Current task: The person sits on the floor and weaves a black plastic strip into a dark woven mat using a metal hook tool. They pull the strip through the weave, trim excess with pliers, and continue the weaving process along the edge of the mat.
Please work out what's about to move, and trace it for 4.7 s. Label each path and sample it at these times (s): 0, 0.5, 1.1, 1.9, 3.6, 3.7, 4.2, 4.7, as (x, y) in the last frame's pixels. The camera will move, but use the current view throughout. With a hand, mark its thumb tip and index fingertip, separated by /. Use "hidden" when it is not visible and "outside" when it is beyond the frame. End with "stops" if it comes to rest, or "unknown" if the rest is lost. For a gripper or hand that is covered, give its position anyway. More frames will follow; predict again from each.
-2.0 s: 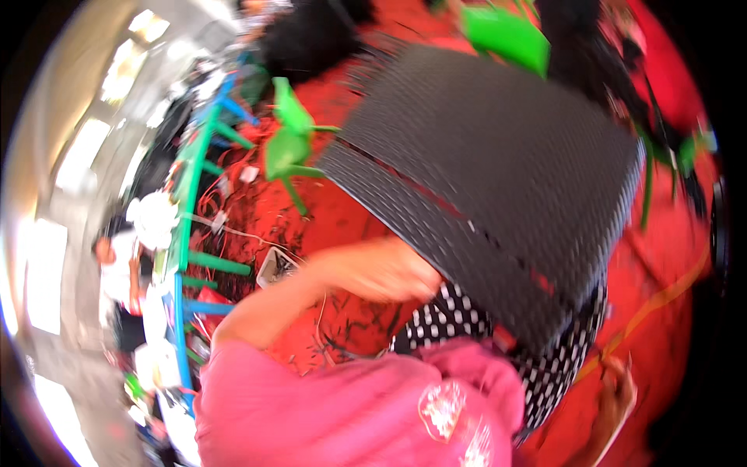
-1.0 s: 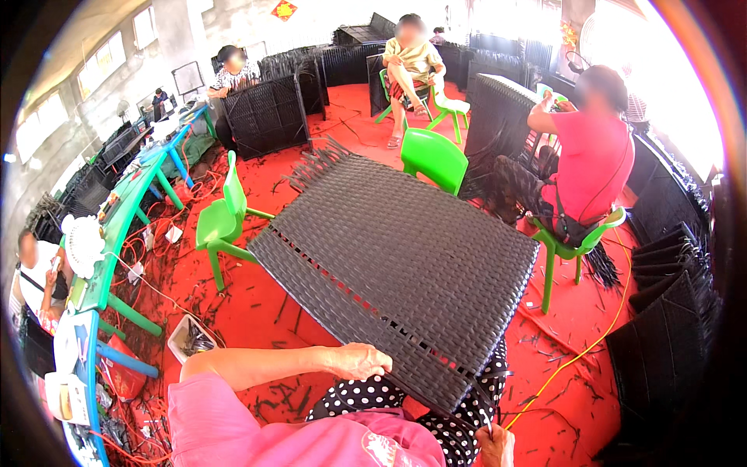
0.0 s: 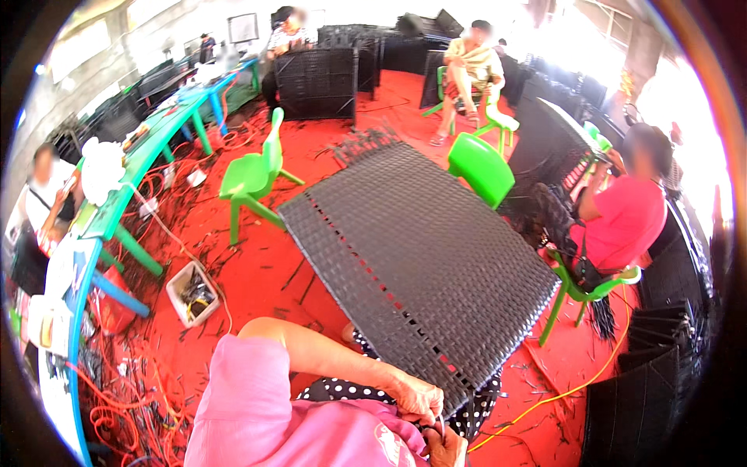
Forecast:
flat metal weaving tool: hidden hidden hidden (448, 384) (420, 345) (423, 348) (437, 356) (439, 356)
long black plastic strip: (439, 428) (417, 407) (422, 426) hidden (456, 380) (454, 380) (459, 392) (473, 389)
left hand: (423, 425)/(413, 422) (390, 379)/(387, 377) (403, 403)/(406, 401) (420, 413)/(421, 410) (405, 354)/(413, 345) (409, 353)/(422, 342) (420, 349)/(439, 350) (430, 353)/(447, 355)
right hand: (430, 432)/(430, 425) (443, 429)/(435, 433) (502, 416)/(476, 412) (439, 392)/(430, 384) (426, 413)/(433, 404) (424, 413)/(430, 402) (440, 417)/(447, 413) (481, 397)/(482, 399)

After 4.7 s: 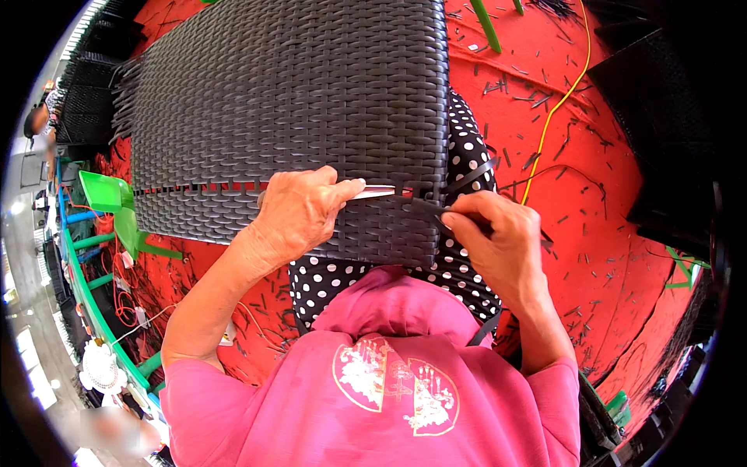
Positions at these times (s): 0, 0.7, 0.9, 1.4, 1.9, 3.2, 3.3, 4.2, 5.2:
flat metal weaving tool: (354, 193) (376, 190) (361, 190) (362, 189) (354, 188) (354, 187) (354, 186) (324, 191) (324, 191)
long black plastic strip: (432, 208) (413, 199) (427, 196) (507, 237) (565, 261) (412, 263) (405, 272) (397, 303) (428, 323)
left hand: (339, 200)/(360, 183) (338, 205)/(356, 185) (339, 196)/(353, 186) (338, 196)/(359, 178) (327, 200)/(350, 180) (330, 197)/(353, 178) (330, 196)/(353, 177) (396, 277)/(396, 265) (406, 301)/(401, 281)
right hand: (454, 214)/(459, 212) (429, 201)/(439, 207) (443, 199)/(443, 204) (538, 210)/(528, 207) (661, 278)/(662, 271) (420, 319)/(422, 294) (411, 319)/(416, 301) (419, 318)/(412, 300) (513, 166)/(489, 166)

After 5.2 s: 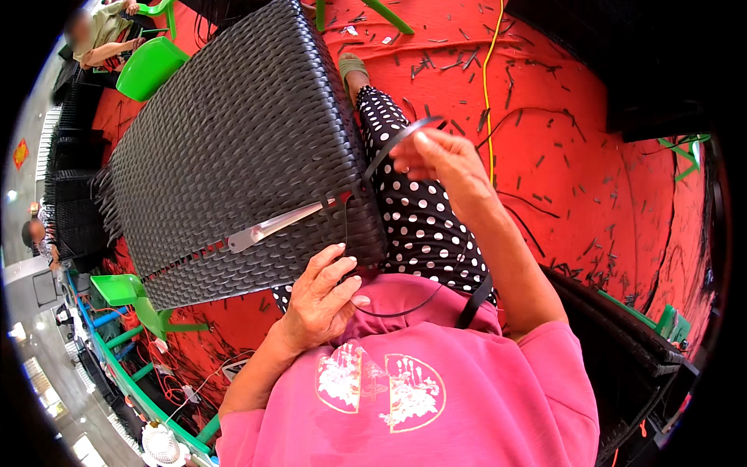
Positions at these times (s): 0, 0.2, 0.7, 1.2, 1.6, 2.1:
long black plastic strip: (397, 313) (393, 311) (366, 274) (170, 316) (175, 364) (234, 388)
left hand: (369, 299)/(356, 281) (368, 296)/(354, 276) (257, 252)/(266, 238) (230, 258)/(243, 239) (184, 355)/(187, 342) (199, 398)/(197, 393)
right hand: (416, 135)/(398, 146) (388, 230)/(390, 246) (489, 274)/(471, 249) (92, 340)/(79, 352) (225, 353)/(185, 350) (311, 341)/(308, 344)

